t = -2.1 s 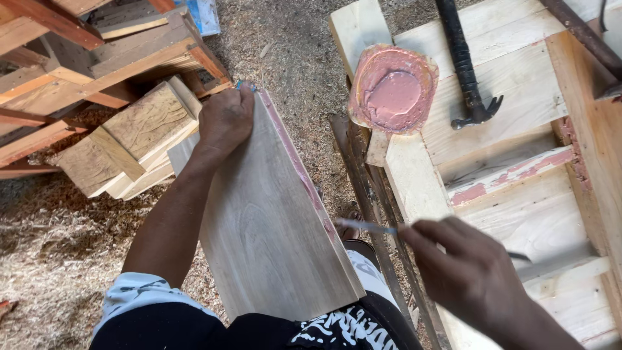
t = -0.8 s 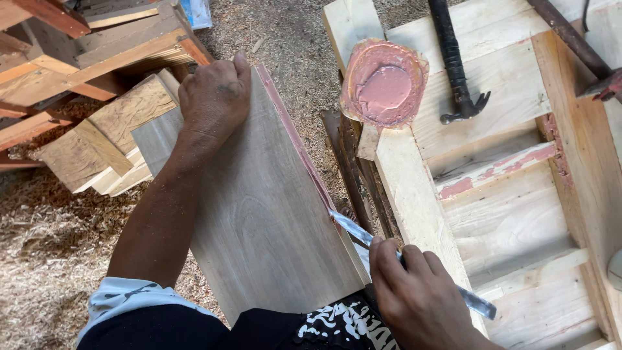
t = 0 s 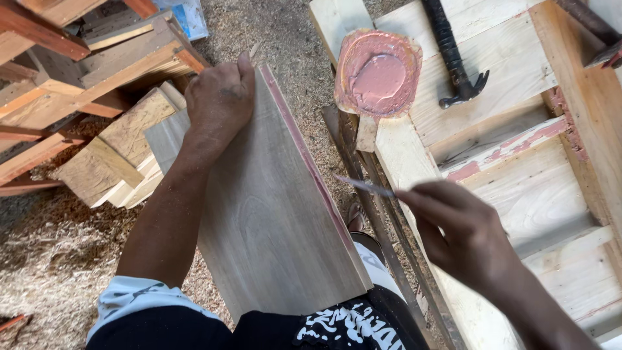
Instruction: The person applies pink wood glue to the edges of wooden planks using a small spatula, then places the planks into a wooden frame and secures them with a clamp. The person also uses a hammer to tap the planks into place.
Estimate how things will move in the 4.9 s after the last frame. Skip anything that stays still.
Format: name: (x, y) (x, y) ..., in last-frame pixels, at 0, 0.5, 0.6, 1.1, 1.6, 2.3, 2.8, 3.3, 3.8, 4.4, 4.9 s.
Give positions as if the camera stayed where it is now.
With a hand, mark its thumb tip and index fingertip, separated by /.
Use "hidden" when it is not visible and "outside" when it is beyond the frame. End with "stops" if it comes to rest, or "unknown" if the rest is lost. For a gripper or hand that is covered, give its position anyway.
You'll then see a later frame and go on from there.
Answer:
grey-grained wooden plank with grooved edge: (259, 202) (256, 210) (257, 210) (256, 202) (260, 200) (260, 198) (258, 202) (264, 203) (266, 207) (259, 209) (245, 150)
thin metal spatula blade: (413, 199) (400, 183) (406, 192) (431, 242) (444, 302) (458, 308) (447, 310) (465, 304) (434, 257) (458, 307) (454, 270)
left hand: (244, 55)/(242, 91) (245, 60)/(241, 97) (245, 62)/(242, 98) (250, 59)/(244, 97) (254, 55)/(244, 86) (250, 58)/(242, 92) (247, 74)/(239, 100) (244, 84)/(238, 109) (248, 83)/(242, 112) (229, 84)/(227, 110) (126, 24)/(153, 79)
right hand: (413, 210)/(398, 196) (380, 188)/(362, 185) (385, 198)/(365, 196) (417, 255)/(395, 242) (440, 319)/(423, 287) (442, 311)/(435, 291) (433, 323)/(417, 290) (457, 315)/(441, 287) (415, 273)/(400, 248) (447, 322)/(432, 297) (450, 287)/(449, 265)

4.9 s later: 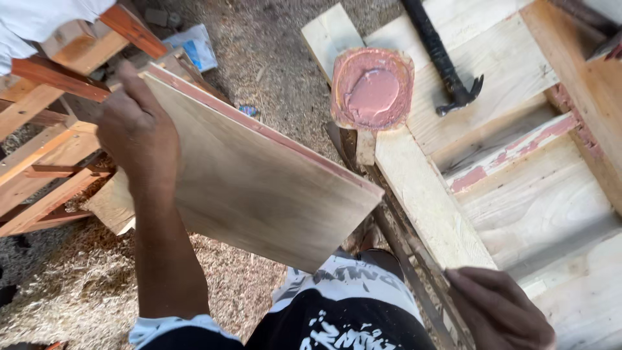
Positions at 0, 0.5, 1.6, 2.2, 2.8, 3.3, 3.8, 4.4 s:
grey-grained wooden plank with grooved edge: (245, 175) (271, 220) (436, 236) (421, 231) (441, 231) (422, 232) (365, 228) (349, 225)
thin metal spatula blade: (455, 282) (408, 238) (467, 194) (472, 218) (542, 257) (578, 219) (572, 194) (565, 181)
left hand: (133, 76)/(159, 119) (207, 151)/(211, 170) (394, 275)/(375, 256) (377, 279)/(358, 259) (399, 276)/(377, 261) (383, 279)/(363, 263) (305, 253)/(299, 240) (279, 238)/(260, 225)
right hand: (453, 299)/(449, 276) (417, 241)/(401, 226) (467, 197)/(473, 185) (464, 221)/(470, 208) (533, 269)/(544, 254) (562, 223)/(560, 209) (562, 195)/(556, 188) (556, 185)/(548, 175)

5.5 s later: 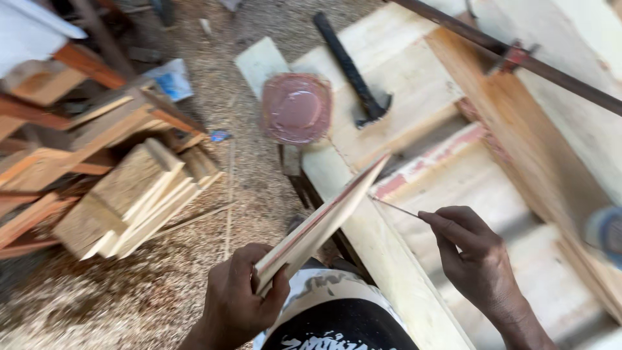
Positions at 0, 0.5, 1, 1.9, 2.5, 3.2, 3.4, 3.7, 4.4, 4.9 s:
grey-grained wooden plank with grooved edge: (321, 222) (325, 216) (304, 207) (323, 223) (325, 217) (321, 208) (319, 208) (314, 208) (317, 211) (323, 229)
thin metal spatula blade: (423, 218) (356, 253) (292, 252) (357, 326) (347, 264) (359, 272) (349, 281) (307, 265) (342, 284) (423, 286)
left hand: (286, 269)/(267, 255) (287, 263)/(283, 231) (263, 249)/(262, 219) (286, 275)/(283, 251) (283, 264)/(283, 236) (276, 252)/(275, 225) (274, 252)/(274, 226) (275, 251)/(273, 223) (274, 256)/(273, 230) (276, 274)/(275, 248)
right hand: (434, 231)/(423, 214) (346, 268)/(356, 253) (288, 261)/(295, 246) (354, 339)/(349, 314) (345, 281)/(344, 269) (353, 291)/(357, 273) (346, 291)/(345, 275) (304, 276)/(305, 265) (340, 291)/(341, 279) (421, 283)/(417, 275)

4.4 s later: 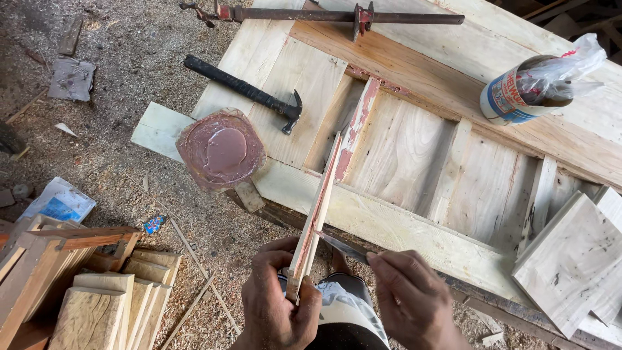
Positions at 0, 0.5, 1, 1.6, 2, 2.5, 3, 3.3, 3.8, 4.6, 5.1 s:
grey-grained wooden plank with grooved edge: (315, 216) (329, 227) (343, 231) (349, 236) (347, 236) (347, 234) (353, 233) (351, 233) (351, 234) (331, 225) (324, 225)
thin metal spatula blade: (374, 260) (432, 218) (432, 172) (423, 157) (428, 165) (441, 200) (470, 255) (487, 288) (420, 346) (399, 219) (360, 222)
left hand: (306, 279)/(290, 258) (317, 294)/(302, 272) (337, 305)/(316, 284) (340, 305)/(327, 286) (339, 299)/(328, 279) (335, 293)/(328, 271) (340, 293)/(335, 266) (339, 290)/(335, 263) (337, 287)/(334, 258) (321, 283)/(307, 263) (315, 290)/(297, 271)
right hand: (377, 266)/(371, 257) (426, 216)/(419, 212) (422, 166)/(413, 170) (394, 159)/(398, 158) (394, 172)/(399, 167) (406, 202)/(407, 199) (414, 257)/(406, 250) (411, 290)/(411, 279) (411, 346)/(408, 332) (398, 222)/(390, 218) (362, 229)/(356, 224)

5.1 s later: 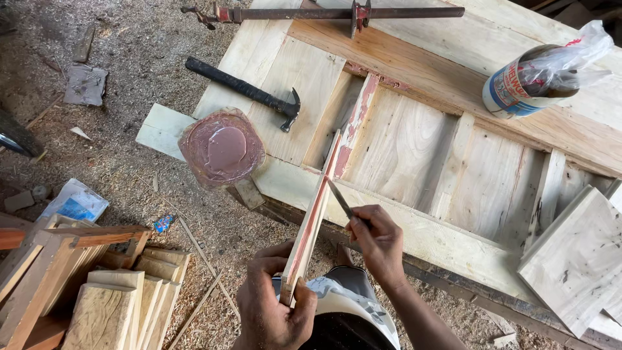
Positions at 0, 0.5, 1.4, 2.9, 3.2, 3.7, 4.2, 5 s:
grey-grained wooden plank with grooved edge: (312, 216) (310, 215) (307, 217) (160, 310) (161, 311) (358, 179) (458, 135) (381, 126)
thin metal spatula blade: (351, 214) (347, 267) (352, 274) (288, 180) (270, 168) (276, 168) stops
left hand: (302, 280)/(284, 260) (302, 282)/(282, 259) (299, 288)/(283, 261) outside outside (300, 242)/(295, 243) (324, 209)/(322, 207) (300, 192)/(301, 196)
right hand: (355, 221)/(350, 216) (342, 273)/(339, 259) (351, 278)/(341, 272) (288, 186)/(289, 169) (275, 181)/(280, 168) (413, 177)/(387, 175) (498, 145)/(478, 141) (413, 114)/(411, 119)

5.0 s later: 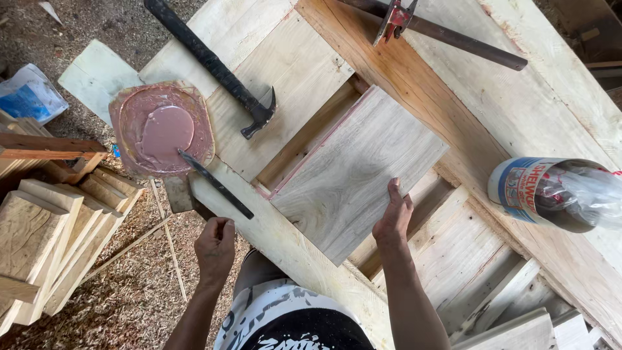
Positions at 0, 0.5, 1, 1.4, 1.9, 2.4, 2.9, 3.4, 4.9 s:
grey-grained wooden plank with grooved edge: (358, 173) (350, 167) (348, 161) (348, 162) (346, 160) (340, 156) (341, 155) (341, 153) (333, 152)
left hand: (231, 221)/(233, 223) (271, 236)/(274, 240) (291, 239)/(292, 244) (299, 236)/(299, 239) (303, 235)/(294, 234) (293, 226)/(294, 233) (295, 224)/(295, 232) (319, 219)/(303, 188) (335, 225)/(330, 172)
right hand: (396, 180)/(394, 179) (386, 172)/(383, 171) (382, 169)/(385, 169) (382, 168)/(384, 166) (380, 166)/(385, 167) (375, 163)/(380, 164) (374, 167)/(383, 179) (359, 184)/(363, 200) (293, 156)/(275, 143)

